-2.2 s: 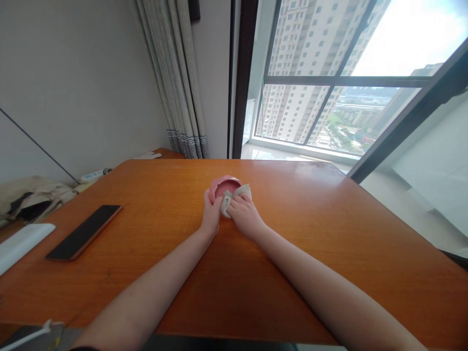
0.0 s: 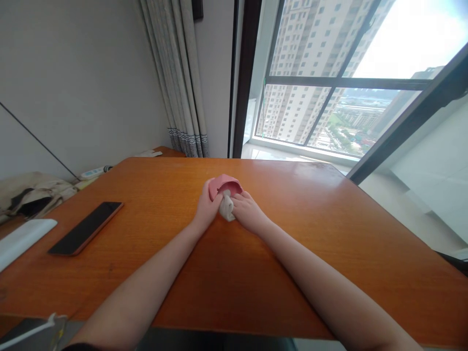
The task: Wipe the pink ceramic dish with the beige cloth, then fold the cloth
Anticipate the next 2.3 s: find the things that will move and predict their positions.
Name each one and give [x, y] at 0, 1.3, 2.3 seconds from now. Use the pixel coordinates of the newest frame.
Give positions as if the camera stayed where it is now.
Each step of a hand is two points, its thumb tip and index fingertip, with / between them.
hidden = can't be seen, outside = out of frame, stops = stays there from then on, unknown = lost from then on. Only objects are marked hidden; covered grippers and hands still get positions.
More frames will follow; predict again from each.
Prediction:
pink ceramic dish: [224, 186] [226, 186] [226, 197]
beige cloth: [227, 206] [229, 207] [252, 183]
left hand: [222, 193]/[216, 178] [224, 195]/[212, 176] [219, 191]/[218, 188]
right hand: [229, 208]/[229, 211] [229, 208]/[227, 208] [245, 195]/[242, 182]

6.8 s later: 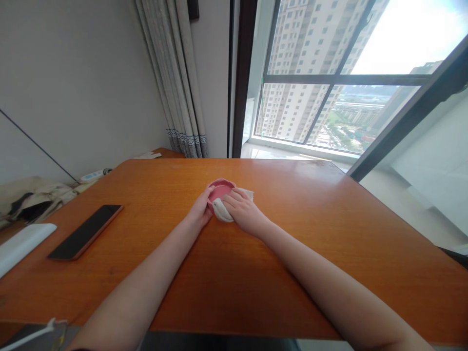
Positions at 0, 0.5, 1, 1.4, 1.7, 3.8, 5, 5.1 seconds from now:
pink ceramic dish: [220, 191] [221, 193] [222, 195] [231, 188] [229, 195] [229, 197] [224, 193] [223, 192]
beige cloth: [227, 208] [227, 207] [240, 196] [253, 186] [249, 181] [249, 184] [245, 186] [245, 189]

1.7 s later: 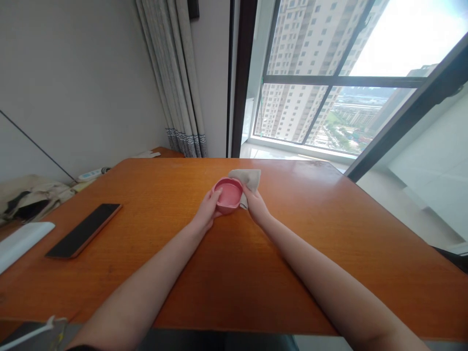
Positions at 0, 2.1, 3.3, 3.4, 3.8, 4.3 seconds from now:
beige cloth: [249, 181] [248, 184] [245, 186] [244, 189] [251, 181] [247, 195]

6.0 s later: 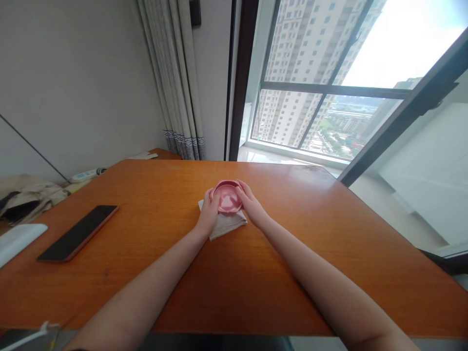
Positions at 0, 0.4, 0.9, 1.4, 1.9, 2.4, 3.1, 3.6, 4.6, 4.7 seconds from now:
pink ceramic dish: [228, 197] [283, 188] [297, 193] stops
beige cloth: [225, 220] [225, 220] [222, 212] [220, 216] [218, 219] [229, 213] [233, 213] [228, 214] [216, 209] [221, 213]
left hand: [216, 190]/[217, 189] [237, 213]/[234, 213] [236, 219]/[232, 223] unknown
right hand: [238, 190]/[237, 181] [294, 186]/[289, 184] [310, 190]/[304, 188] unknown

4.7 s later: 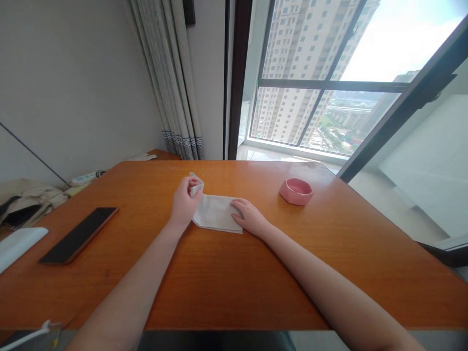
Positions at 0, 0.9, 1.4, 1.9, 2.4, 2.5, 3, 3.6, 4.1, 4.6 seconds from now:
pink ceramic dish: [296, 191] [296, 191] [296, 191] [296, 191] [296, 191] [296, 191] [296, 191] [294, 189] [235, 202] [156, 188]
beige cloth: [216, 212] [223, 213] [310, 235] stops
left hand: [199, 190]/[197, 183] [225, 209]/[226, 201] [231, 221]/[231, 206] [230, 210]/[233, 207] [228, 210]/[233, 207] [228, 210]/[233, 207] [229, 211]/[233, 207] [232, 209]/[234, 209] [238, 223]/[236, 216] [168, 199]/[162, 191]
right hand: [234, 214]/[230, 203] [230, 227]/[226, 218] [332, 242]/[320, 241] [230, 207]/[220, 198] [229, 206]/[220, 201] [229, 207]/[220, 201] [227, 207]/[219, 200] [289, 198]/[292, 199] [237, 223]/[236, 218] [258, 208]/[254, 208]

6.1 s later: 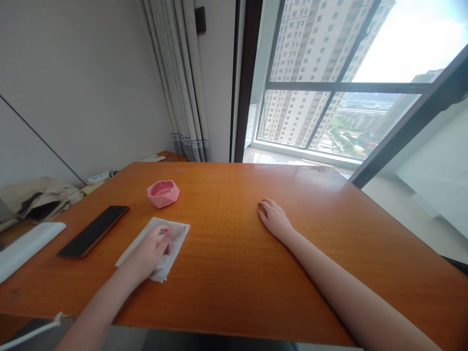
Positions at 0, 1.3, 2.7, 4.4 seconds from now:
pink ceramic dish: [163, 193] [163, 193] [239, 205] [239, 208]
beige cloth: [158, 249] [128, 241] [128, 241] [256, 168]
left hand: [172, 232]/[171, 251] [241, 211]/[247, 208] [242, 220]/[240, 218] [225, 189]/[227, 189]
right hand: [260, 210]/[257, 205] [242, 207]/[235, 202] [259, 191]/[256, 191] [258, 183]/[250, 179]

